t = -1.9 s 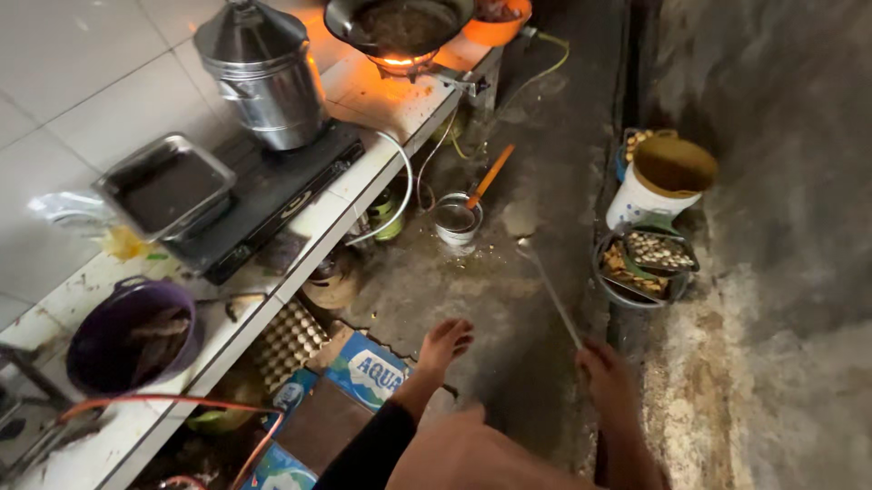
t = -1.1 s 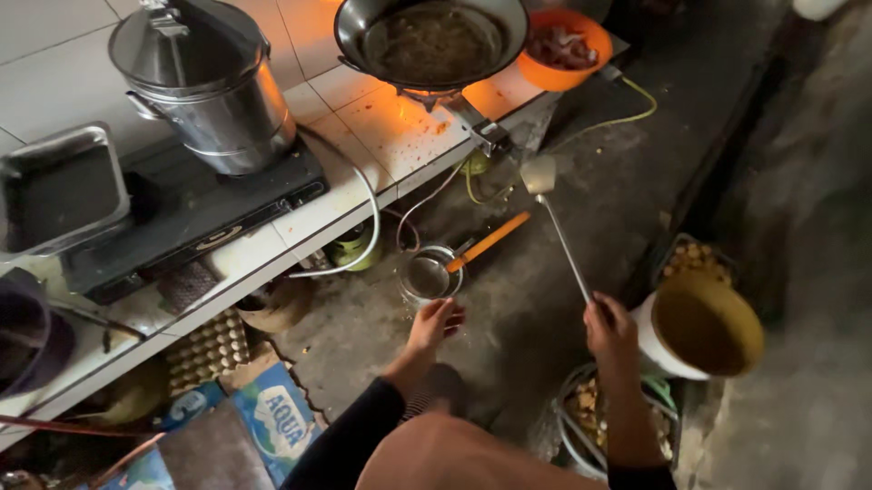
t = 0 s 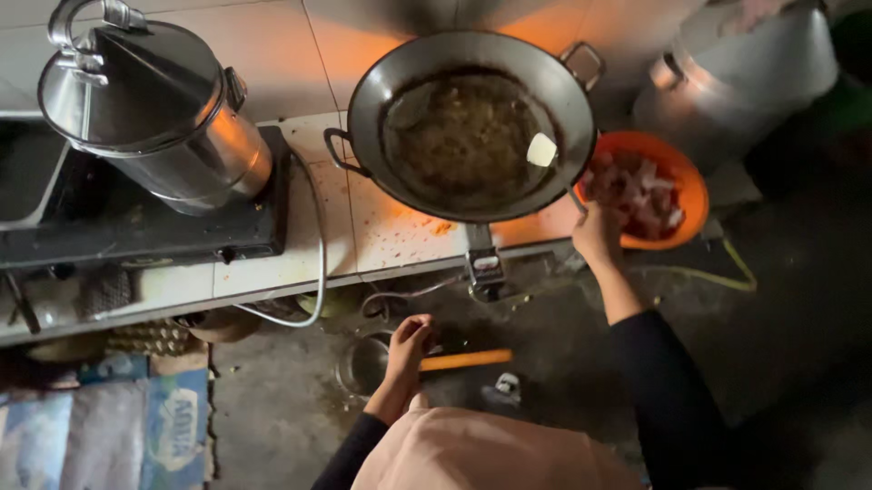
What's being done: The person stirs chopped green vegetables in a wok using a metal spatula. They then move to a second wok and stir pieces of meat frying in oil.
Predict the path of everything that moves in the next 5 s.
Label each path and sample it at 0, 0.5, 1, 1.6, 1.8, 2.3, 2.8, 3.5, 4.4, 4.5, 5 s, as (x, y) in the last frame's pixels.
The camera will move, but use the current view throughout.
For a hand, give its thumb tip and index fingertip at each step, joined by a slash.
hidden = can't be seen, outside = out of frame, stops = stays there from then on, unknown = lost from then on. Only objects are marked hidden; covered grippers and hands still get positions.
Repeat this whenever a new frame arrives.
long metal spatula: (563, 181) (527, 162) (507, 179) (497, 192) (492, 192) (472, 187) (477, 195) (527, 136) (525, 149) (521, 147) (506, 162)
left hand: (429, 323)/(431, 320) (424, 321)/(429, 318) (412, 324)/(417, 322) (421, 309)/(424, 306) (426, 306)/(428, 303) (419, 306)/(423, 304) (417, 311)/(421, 311) (425, 313)/(428, 309) (420, 351)/(423, 346) (422, 348)/(425, 343) (439, 327)/(442, 323)
right hand: (583, 210)/(584, 207) (531, 181)/(532, 181) (516, 195)/(521, 200) (519, 201)/(520, 200) (516, 207)/(517, 203) (509, 221)/(502, 212) (510, 227)/(504, 216) (546, 159)/(546, 157) (530, 157)/(532, 164) (528, 153)/(529, 154) (518, 175)/(519, 175)

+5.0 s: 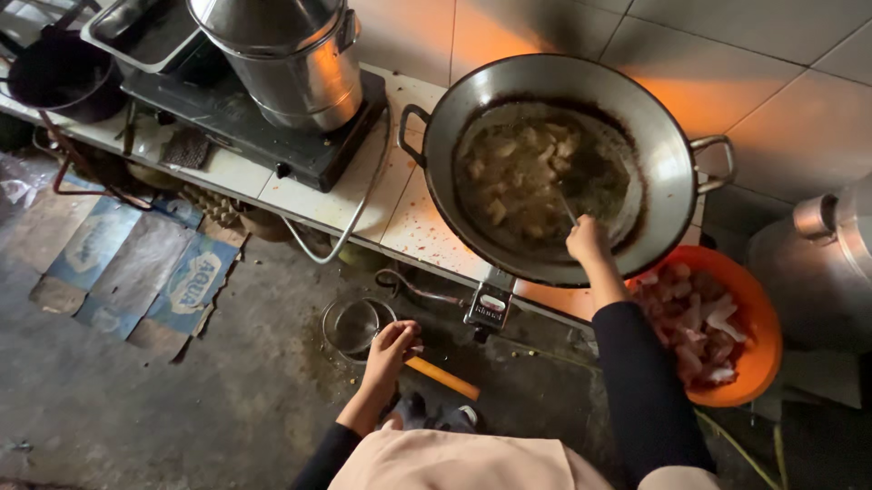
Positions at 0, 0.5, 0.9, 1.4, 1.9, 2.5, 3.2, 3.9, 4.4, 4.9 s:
long metal spatula: (567, 206) (568, 230) (570, 255) (565, 226) (603, 223) (637, 186) (532, 188) (546, 176) (523, 195) (524, 233)
left hand: (409, 330)/(415, 328) (440, 320)/(445, 320) (448, 321)/(452, 320) (433, 331)/(439, 326) (414, 330)/(419, 326) (391, 335)/(395, 327) (380, 345)/(384, 337) (387, 332)/(391, 324) (389, 338)/(393, 329) (404, 331)/(407, 325)
right hand: (572, 224)/(574, 225) (589, 270)/(586, 262) (604, 302)/(600, 289) (585, 264)/(583, 252) (602, 240)/(609, 227) (641, 202)/(645, 201) (540, 194)/(542, 193) (567, 197)/(568, 192) (527, 209)/(531, 210) (550, 271)/(548, 259)

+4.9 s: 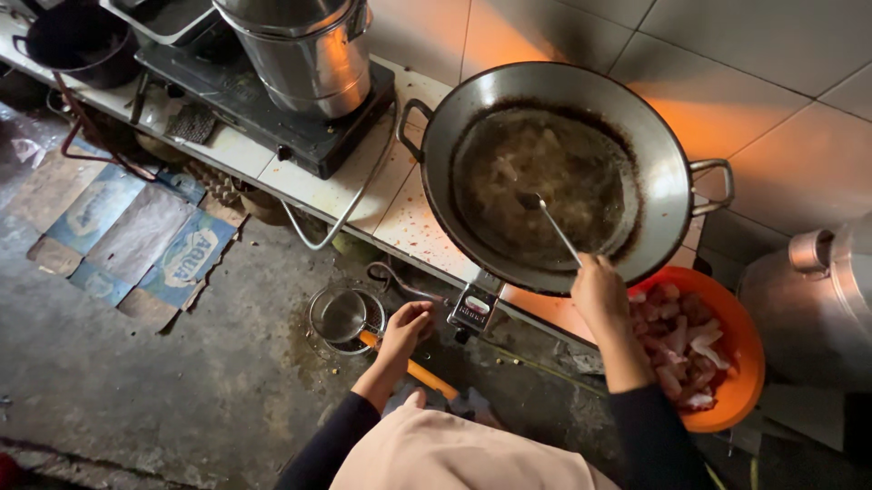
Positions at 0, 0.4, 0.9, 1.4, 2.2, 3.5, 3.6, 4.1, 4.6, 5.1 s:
long metal spatula: (557, 229) (555, 235) (582, 214) (568, 185) (577, 166) (549, 193) (551, 197) (554, 204) (541, 225) (575, 209)
right hand: (580, 269)/(579, 257) (578, 268)/(575, 259) (593, 243)/(594, 232) (582, 224)/(581, 212) (587, 198)/(591, 191) (564, 221)/(565, 214) (568, 227)/(570, 220) (570, 239)/(572, 230) (563, 259)/(562, 247) (595, 243)/(595, 233)

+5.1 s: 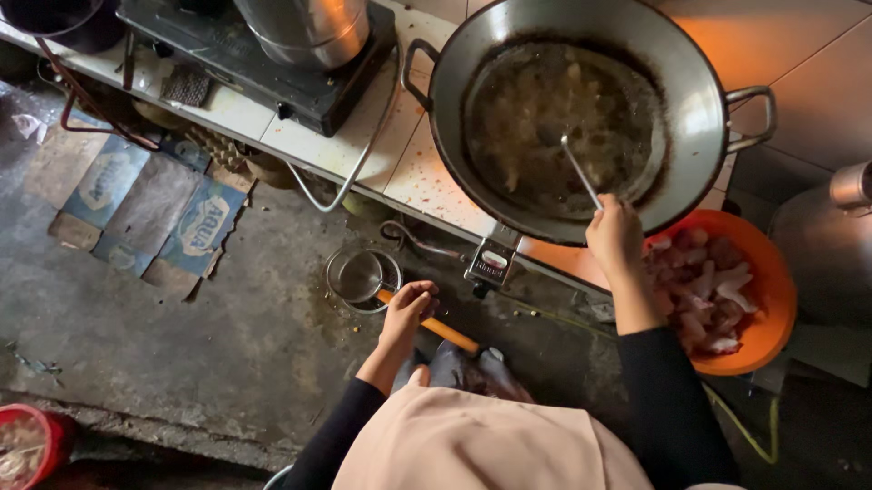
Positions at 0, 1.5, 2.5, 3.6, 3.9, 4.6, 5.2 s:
long metal spatula: (579, 170) (597, 133) (580, 198) (579, 209) (592, 230) (601, 256) (639, 251)
left hand: (426, 294)/(430, 285) (414, 302)/(419, 294) (424, 313)/(429, 305) (453, 288)/(459, 279) (468, 299)/(472, 295) (502, 318)/(507, 308) (519, 310)/(525, 304)
right hand: (599, 207)/(600, 196) (608, 158)/(609, 166) (598, 223)/(597, 212) (590, 248)/(588, 248) (590, 280)/(597, 267) (600, 321)/(609, 309) (630, 321)/(640, 309)

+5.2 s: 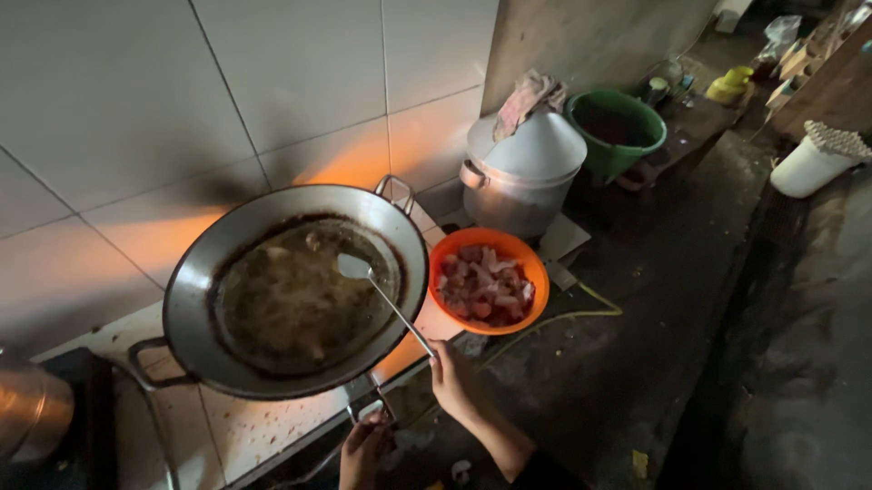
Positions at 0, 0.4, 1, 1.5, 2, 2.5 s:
long metal spatula: (398, 312) (391, 297) (364, 296) (362, 293) (363, 311) (429, 310)
left hand: (380, 420)/(381, 411) (370, 414)/(373, 411) (345, 431)/(344, 422) (346, 444)/(346, 435) (356, 435)/(356, 428) (389, 409)/(393, 404)
right hand: (432, 355)/(430, 343) (425, 342)/(426, 335) (396, 315)/(396, 311) (392, 321)/(391, 314) (398, 338)/(396, 330) (469, 363)/(464, 356)

